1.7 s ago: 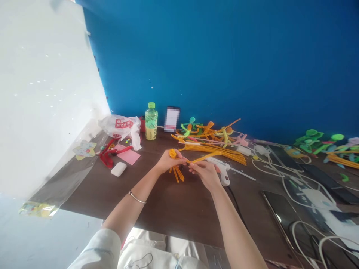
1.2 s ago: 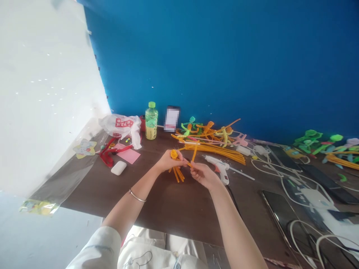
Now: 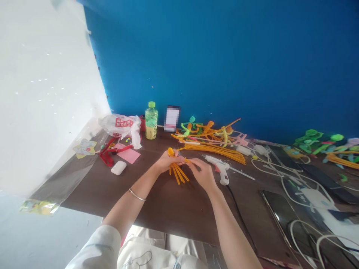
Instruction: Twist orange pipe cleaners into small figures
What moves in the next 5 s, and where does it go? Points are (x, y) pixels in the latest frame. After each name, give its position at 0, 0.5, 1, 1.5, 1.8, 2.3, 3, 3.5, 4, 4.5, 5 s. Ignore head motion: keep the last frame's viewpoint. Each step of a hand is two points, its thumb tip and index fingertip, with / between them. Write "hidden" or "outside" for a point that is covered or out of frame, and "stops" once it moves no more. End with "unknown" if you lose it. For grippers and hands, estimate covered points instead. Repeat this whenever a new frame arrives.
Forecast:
left hand: (184, 159)/(176, 156) (185, 160)/(177, 157) (185, 159)/(177, 157) (186, 159)/(176, 156) (187, 162)/(176, 158) (187, 164)/(176, 158) (187, 159)/(176, 157) (186, 155)/(174, 156) (183, 153)/(174, 154) (189, 165)/(179, 161) (187, 161)/(176, 158)
right hand: (189, 163)/(185, 162) (190, 160)/(191, 157) (190, 164)/(187, 160) (189, 164)/(189, 162) (191, 162)/(190, 164) (189, 162)/(189, 161) (188, 160)/(188, 159) (188, 160)/(189, 161) (192, 162)/(187, 160) (196, 157)/(199, 154) (191, 159)/(192, 161)

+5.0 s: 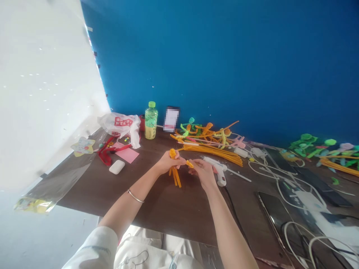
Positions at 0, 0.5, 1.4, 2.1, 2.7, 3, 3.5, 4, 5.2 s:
orange pipe cleaner figure: (174, 166) (174, 162) (178, 167) (177, 163) (180, 167) (181, 168) (179, 162) stops
left hand: (186, 162)/(175, 158) (182, 152)/(171, 153) (189, 168)/(182, 161) (185, 156)/(175, 156) (190, 165)/(185, 159) (189, 170)/(186, 161) (184, 155)/(176, 153) (188, 162)/(182, 156) (186, 157)/(178, 155)
right hand: (189, 160)/(190, 162) (185, 168)/(181, 171) (194, 159)/(193, 161) (185, 166)/(186, 173) (196, 159)/(193, 162) (193, 160)/(192, 162) (187, 160)/(187, 169) (190, 164)/(186, 164) (186, 165)/(184, 167)

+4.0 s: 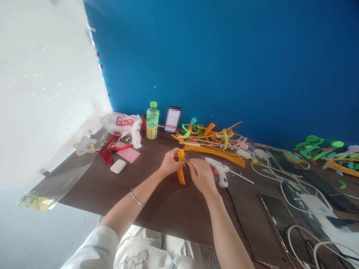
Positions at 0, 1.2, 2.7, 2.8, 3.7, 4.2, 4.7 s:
left hand: (189, 163)/(183, 157) (187, 157)/(179, 155) (189, 161)/(184, 156) (189, 160)/(183, 155) (189, 160)/(183, 157) (187, 162)/(188, 156) (190, 163)/(191, 157)

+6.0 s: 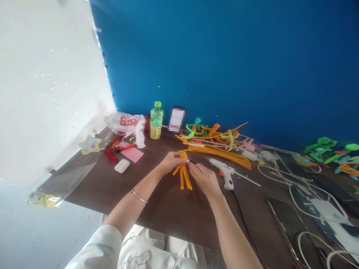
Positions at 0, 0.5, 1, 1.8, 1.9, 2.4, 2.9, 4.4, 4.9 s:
orange pipe cleaner figure: (183, 167) (183, 168) (184, 164) (188, 170) (188, 165) (187, 155) (192, 152) (167, 146) (170, 146)
short orange pipe cleaner piece: hidden hidden hidden (182, 152) (182, 152) (182, 152) (182, 152) (177, 152) (188, 143)
left hand: (189, 161)/(188, 160) (189, 164)/(190, 160) (189, 160)/(189, 155) (191, 165)/(194, 164) (190, 161)/(193, 160) (190, 160)/(188, 163) (185, 157)/(185, 151) (165, 139)/(168, 142) (171, 143)/(172, 142)
right hand: (194, 168)/(189, 165) (190, 166)/(189, 167) (198, 160)/(196, 161) (197, 161)/(200, 156) (197, 160)/(200, 155) (190, 163)/(187, 162) (193, 162)/(190, 158) (184, 154)/(179, 152) (194, 139)/(190, 138)

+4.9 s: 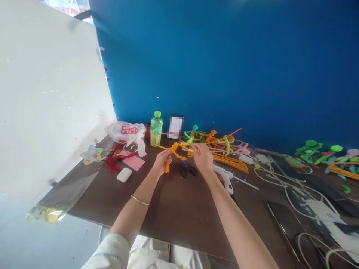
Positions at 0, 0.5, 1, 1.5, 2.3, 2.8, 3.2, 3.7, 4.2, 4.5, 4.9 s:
orange pipe cleaner figure: (171, 154) (180, 160) (175, 157) (180, 161) (178, 156) (181, 157) (182, 158) (184, 160) (187, 165) (189, 170) (190, 174)
short orange pipe cleaner piece: (188, 150) (174, 150) (161, 149) (149, 149) stops
long orange pipe cleaner: hidden hidden hidden hidden hidden (223, 175) (224, 176) (224, 180) (227, 182) (229, 179) (230, 178)
left hand: (172, 151)/(173, 149) (182, 159)/(181, 160) (177, 155)/(176, 157) (182, 158)/(179, 162) (178, 154)/(178, 156) (180, 158)/(180, 158) (182, 158)/(182, 159) (183, 157)/(184, 161) (185, 160)/(185, 165) (188, 165)/(186, 171) (192, 168)/(186, 173)
right hand: (194, 147)/(190, 146) (187, 160)/(186, 160) (195, 158)/(192, 157) (191, 140)/(190, 142) (213, 145)/(206, 141) (193, 160)/(191, 158) (195, 165)/(192, 164) (195, 166)/(193, 164) (196, 165)/(194, 165) (196, 166)/(194, 168) (198, 166)/(197, 169)

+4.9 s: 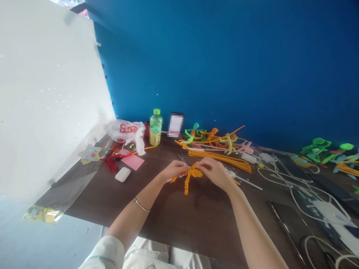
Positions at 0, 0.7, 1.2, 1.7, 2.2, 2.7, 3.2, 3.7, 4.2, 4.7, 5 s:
orange pipe cleaner figure: (190, 173) (193, 178) (192, 179) (190, 181) (188, 182) (186, 183) (186, 186) (189, 170) (190, 160) stops
long orange pipe cleaner: (232, 177) hidden hidden hidden (233, 169) (233, 172) (225, 165) (229, 179) (235, 190) (233, 172) (230, 175)
left hand: (191, 167)/(185, 173) (194, 171)/(192, 174) (194, 171)/(192, 176) (195, 171)/(190, 177) (196, 172)/(189, 178) (195, 176)/(193, 172) (189, 178)/(193, 179) (178, 159)/(187, 162) (189, 163)/(190, 166) stops

